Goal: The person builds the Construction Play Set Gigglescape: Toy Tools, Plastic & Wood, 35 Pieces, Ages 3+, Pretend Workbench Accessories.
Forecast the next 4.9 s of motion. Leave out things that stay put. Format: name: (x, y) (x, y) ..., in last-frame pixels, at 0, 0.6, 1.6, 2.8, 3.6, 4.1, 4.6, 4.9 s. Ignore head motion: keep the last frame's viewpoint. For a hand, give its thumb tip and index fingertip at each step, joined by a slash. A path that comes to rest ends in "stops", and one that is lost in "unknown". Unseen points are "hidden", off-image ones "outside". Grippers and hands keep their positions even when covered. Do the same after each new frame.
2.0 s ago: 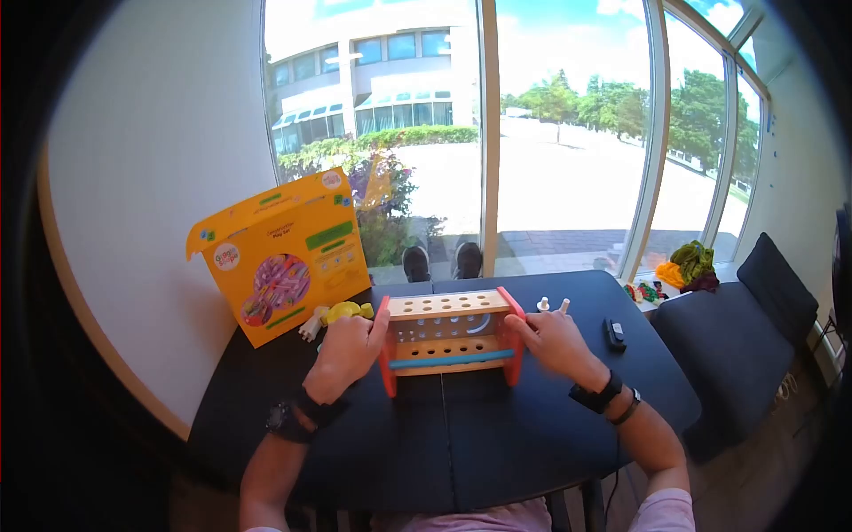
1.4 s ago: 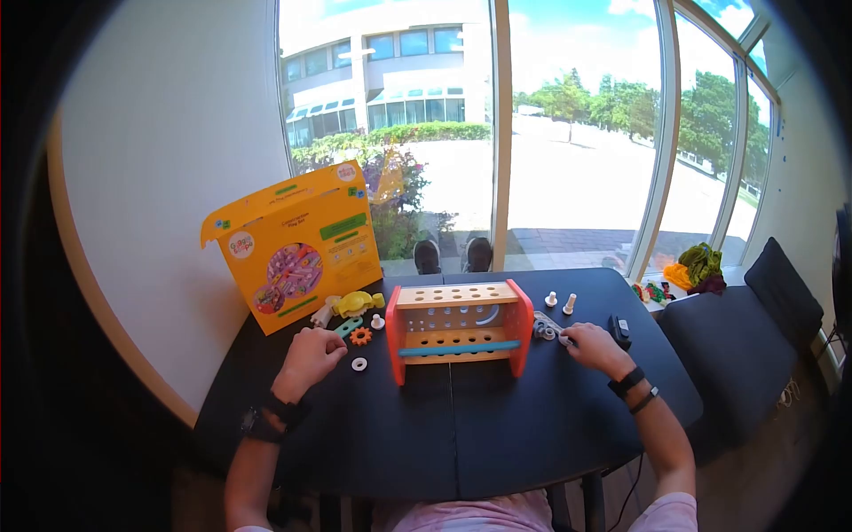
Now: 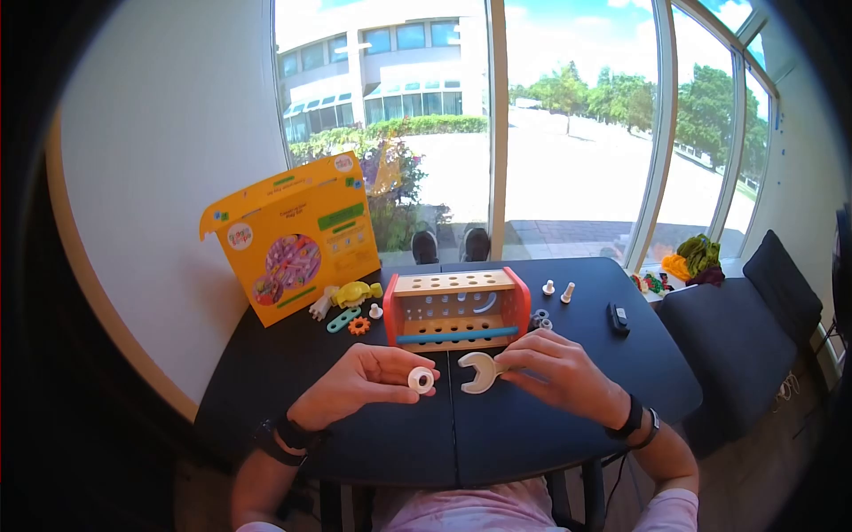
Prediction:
cream toy wrench: (498, 368) (470, 388) (447, 401) (461, 359) (453, 346) (454, 346) (451, 346) (441, 346)
white toy nut: (421, 380) (441, 394) (436, 369) hidden (450, 320) (450, 319) (448, 320) hidden
white toy bolt: (375, 311) (375, 311) (375, 311) (374, 310) (388, 313) (393, 304) (410, 315) (416, 317)
left hand: (416, 396)/(434, 364) (429, 411)/(451, 384) (423, 357)/(421, 342) (379, 322)/(372, 300) (390, 322)/(388, 309) (395, 307)/(394, 305) (406, 316)/(406, 313) (411, 317)/(414, 315)
right hand: (506, 381)/(501, 363) (485, 391)/(471, 375) (463, 413)/(437, 398) (464, 363)/(455, 352) (457, 355)/(448, 347) (458, 355)/(449, 346) (450, 351)/(445, 345) (439, 344)/(435, 340)

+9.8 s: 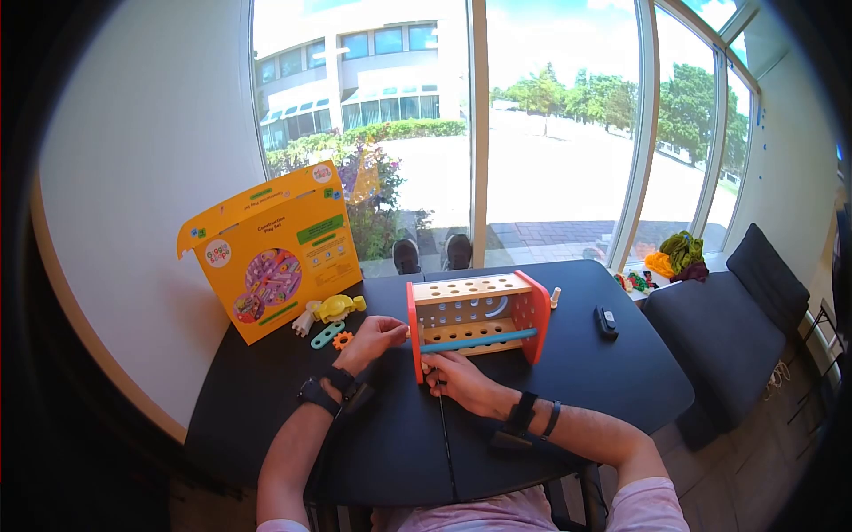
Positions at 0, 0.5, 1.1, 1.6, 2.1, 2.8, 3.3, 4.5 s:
wooden toy toolbox with red ends: (477, 321) (477, 321) (478, 323) (457, 326) (443, 325) stops
cream toy wrench: (426, 362) (435, 371) (564, 274) (546, 281) (517, 286) (439, 338) (405, 344) (424, 347)
gray toy nut: hidden hidden hidden hidden hidden (535, 321) (535, 321) (552, 284)
left hand: (406, 327)/(410, 329) (396, 313)/(398, 312) (415, 319)/(411, 292) (396, 331)/(391, 294) (394, 323)/(392, 292) (437, 353)/(455, 339) (404, 369)/(403, 346) (410, 364)/(410, 342)
right hand: (425, 357)/(420, 364) (444, 383)/(437, 388) (559, 301)/(553, 293) (542, 303)/(532, 300) (515, 320)/(499, 308) (476, 378)/(454, 386) (545, 318)/(541, 313) (560, 286)/(556, 289)

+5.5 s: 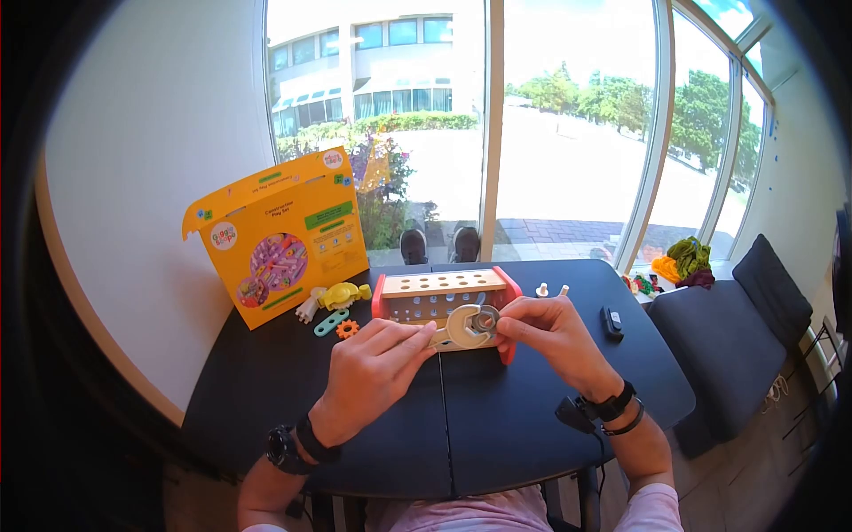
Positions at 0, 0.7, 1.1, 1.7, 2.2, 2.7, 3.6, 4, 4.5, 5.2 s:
cream toy wrench: (445, 334) (447, 341) (458, 359) (461, 370) (452, 370) (451, 368) (447, 366) (449, 362) (455, 362) (458, 336)
gray toy nut: (483, 321) (473, 314) (470, 315) (470, 331) (457, 337) (453, 336) (451, 334) (452, 331) (458, 331) (459, 310)
gray toy bolt: (530, 322) (530, 322) (530, 322) (530, 322) (530, 322) (532, 310) (532, 278) (531, 260) (459, 268) (460, 276)
left hand: (428, 353)/(432, 327) (441, 363)/(444, 332) (446, 372)/(469, 361) (450, 373)/(475, 371) (442, 374)/(463, 375) (441, 370)/(461, 374) (439, 369)/(459, 372) (441, 363)/(461, 369) (447, 363)/(466, 366) (452, 330)/(466, 335)
right hand: (504, 325)/(493, 328) (499, 336)/(482, 317) (483, 336)/(476, 315) (474, 332)/(476, 308) (531, 306)/(537, 301) (537, 314)/(541, 307) (527, 333)/(532, 325) (525, 248)/(529, 247) (453, 255)/(455, 251) (465, 275)/(460, 272)

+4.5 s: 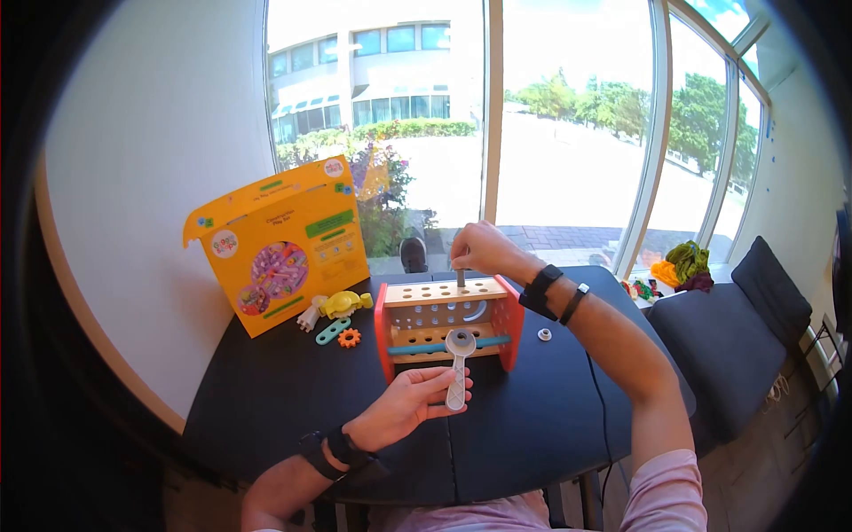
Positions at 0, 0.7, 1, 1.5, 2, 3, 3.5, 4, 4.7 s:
cream toy wrench: (458, 370) (460, 345) (460, 335) (458, 336) (427, 381) (410, 386) (421, 382) (439, 385) (453, 352)
gray toy nut: (461, 339) (462, 319) (461, 315) (459, 313) (462, 335) (455, 352) (451, 361) (451, 353) (454, 327)
left hand: (450, 371)/(469, 374) (455, 338)/(469, 343) (457, 332)/(467, 335) (456, 332)/(465, 333) (423, 390)/(431, 382) (406, 398)/(406, 388) (416, 398)/(418, 380) (438, 395)/(444, 387) (450, 357)/(460, 353)
right hand: (455, 264)/(457, 260) (466, 284)/(462, 280) (467, 285)/(459, 280) (468, 286)/(459, 281) (478, 345)/(490, 346) (464, 377)/(455, 369) (464, 360)/(458, 349) (463, 321)/(459, 311) (463, 282)/(459, 277)

